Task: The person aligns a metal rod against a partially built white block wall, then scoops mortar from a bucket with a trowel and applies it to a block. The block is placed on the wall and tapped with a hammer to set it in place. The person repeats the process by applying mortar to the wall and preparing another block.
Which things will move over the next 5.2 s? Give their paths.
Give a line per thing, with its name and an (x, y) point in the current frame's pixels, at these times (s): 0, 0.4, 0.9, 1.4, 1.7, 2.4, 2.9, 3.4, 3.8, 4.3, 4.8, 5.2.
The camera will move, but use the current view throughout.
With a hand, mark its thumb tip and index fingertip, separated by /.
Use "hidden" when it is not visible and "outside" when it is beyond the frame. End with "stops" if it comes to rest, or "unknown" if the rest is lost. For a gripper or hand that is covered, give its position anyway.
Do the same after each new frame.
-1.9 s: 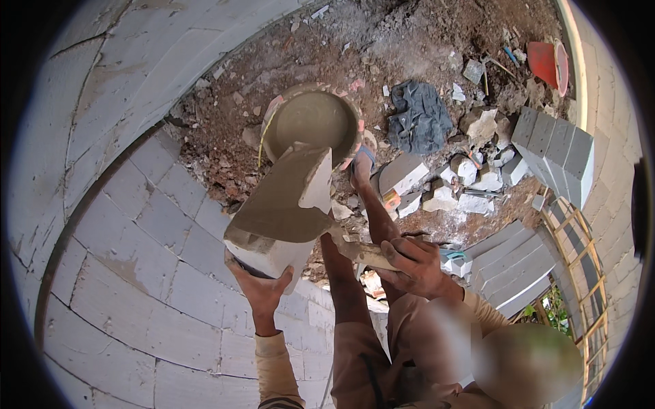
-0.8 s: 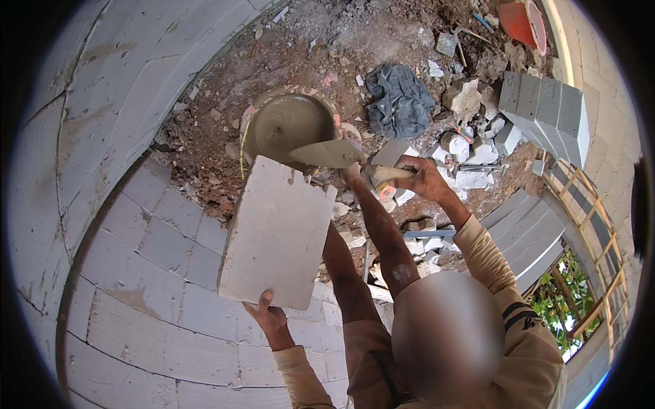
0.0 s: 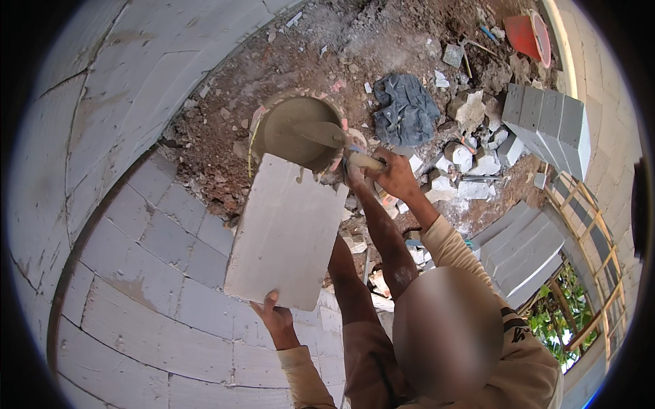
white concrete block with a notched end: (285, 233) (281, 241) (285, 246) (275, 255) (272, 254) (344, 247) hidden hidden hidden hidden hidden hidden
trowel with a wooden handle: (338, 144) (324, 146) (320, 125) (309, 157) (305, 165) hidden hidden hidden hidden hidden hidden hidden
left hand: (275, 294)/(253, 274) (275, 310)/(253, 289) (277, 310)/(255, 291) (269, 317)/(248, 299) (264, 319)/(240, 302) (315, 343)/(280, 301) unknown
right hand: (364, 172)/(374, 160) (340, 158)/(347, 152) (335, 117)/(348, 107) (314, 169)/(319, 178) (327, 195)/(324, 197) (440, 306)/(396, 232) unknown

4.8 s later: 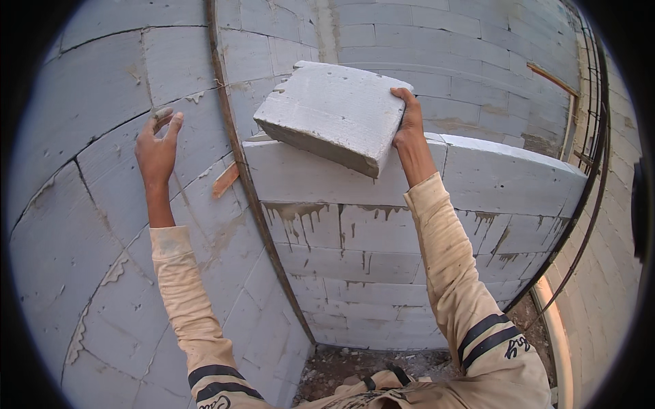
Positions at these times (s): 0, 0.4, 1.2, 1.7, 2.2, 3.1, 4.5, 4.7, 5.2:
white concrete block with a notched end: (333, 116) (320, 88) (279, 106) (277, 107) (278, 107) (275, 109) (281, 106) stops
left hand: (178, 115)/(167, 111) (144, 171)/(138, 160) (146, 171)/(143, 161) (147, 171)/(143, 160) (147, 170)/(142, 160) (147, 171)/(143, 160) (145, 171)/(141, 160) (147, 171)/(142, 161) (138, 175)/(134, 164)
right hand: (394, 89)/(389, 93) (373, 64)/(376, 66) (322, 73)/(329, 64) (320, 75)/(324, 65) (322, 77)/(326, 65) (321, 77)/(325, 66) (339, 76)/(326, 81) (366, 67)/(361, 74) (354, 69)/(354, 73)

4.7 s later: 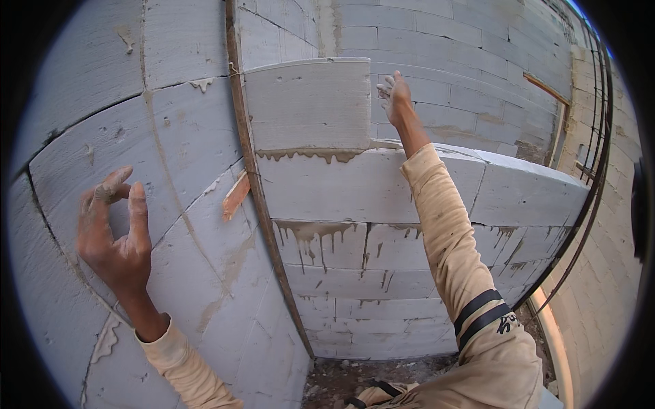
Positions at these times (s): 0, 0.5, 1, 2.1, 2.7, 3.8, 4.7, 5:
claw hammer with a steel handle: hidden hidden outside outside outside outside outside (459, 397)
left hand: (134, 188)/(127, 171) (121, 192)/(115, 175) (293, 194)/(288, 180) outside outside (377, 389)/(371, 389) (402, 395)/(395, 398) (385, 358)/(376, 361)
right hand: (399, 71)/(387, 78) (397, 71)/(387, 77) outside outside outside outside outside (433, 400)/(434, 397)

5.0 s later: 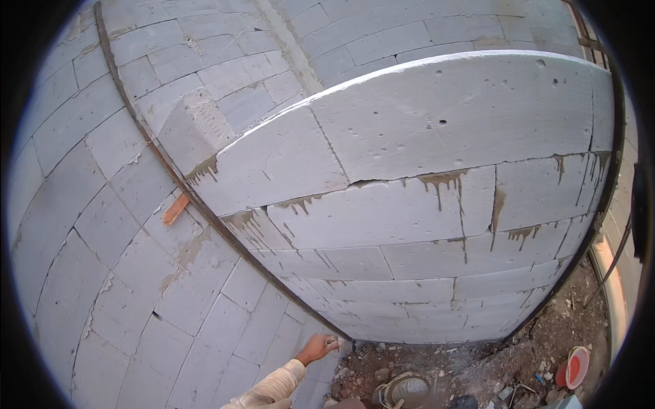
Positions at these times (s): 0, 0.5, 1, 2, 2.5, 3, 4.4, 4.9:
claw hammer with a steel handle: outside (321, 283) (195, 145) (161, 97) (166, 107) (168, 99) (170, 97) (165, 124)
long thin metal nail: hidden (132, 144) (166, 111) (171, 113) (171, 112) (162, 115) (165, 123) (165, 123)
left hand: (340, 343)/(336, 345) (132, 146)/(130, 146) (163, 111)/(162, 110) (168, 116)/(166, 115) (169, 117)/(166, 115) (160, 121)/(158, 118) (207, 94)/(204, 87) (215, 98)/(201, 90)
right hand: (432, 403)/(438, 399) (350, 327)/(356, 309) (220, 194)/(237, 178) (162, 107)/(169, 95) (166, 113)/(174, 102) (167, 109)/(173, 95) (162, 110)/(167, 91) (155, 120)/(155, 102)

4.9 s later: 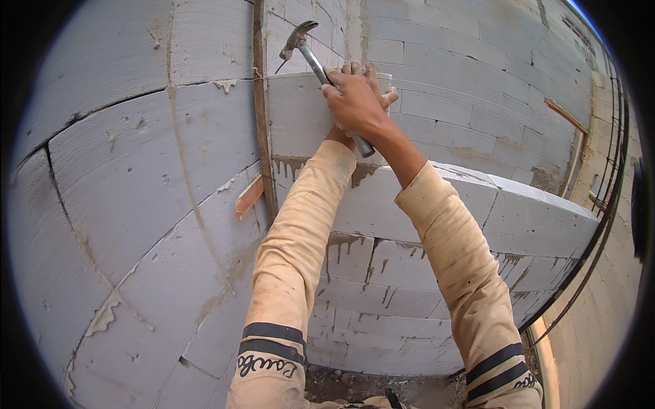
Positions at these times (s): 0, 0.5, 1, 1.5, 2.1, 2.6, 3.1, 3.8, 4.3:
claw hammer with a steel handle: (321, 76) (328, 79) (335, 71) (336, 56) (374, 17) (357, 38) (309, 81) (335, 45) (330, 61)
left hand: (374, 93)/(363, 72) (373, 98)/(365, 80) (376, 92)/(374, 78) (392, 95)/(377, 74) (403, 87)/(379, 67) (386, 77)/(375, 69) (386, 86)/(371, 75) (386, 95)/(364, 77) (393, 92)/(367, 71)
right hand: (338, 64)/(346, 42) (333, 82)/(334, 70) (344, 76)/(342, 63) (345, 63)/(341, 53) (372, 34)/(375, 19) (350, 55)/(357, 37) (324, 75)/(322, 57) (332, 71)/(341, 58) (334, 81)/(339, 64)

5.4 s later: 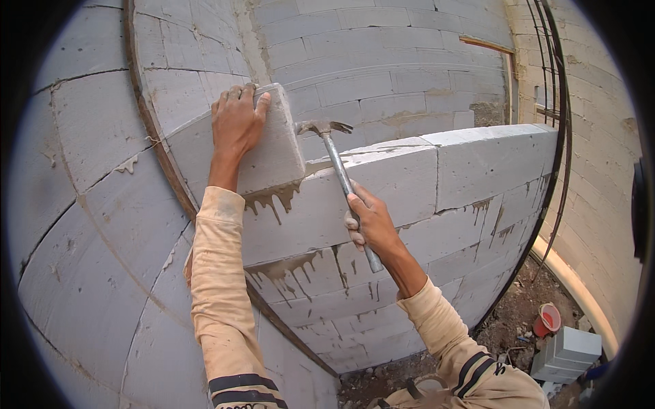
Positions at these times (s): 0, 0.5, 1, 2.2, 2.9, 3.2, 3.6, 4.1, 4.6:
claw hammer with a steel handle: (344, 182) (480, 326) outside (484, 397) stops
left hand: (266, 95)/(250, 86) (247, 94)/(223, 85) (384, 243)/(380, 225) outside outside outside outside outside (424, 396)/(426, 397)
right hand: (354, 191)/(350, 176) (474, 332)/(479, 321) outside outside/(481, 408) outside outside outside (425, 404)/(428, 403) (431, 401)/(432, 400)

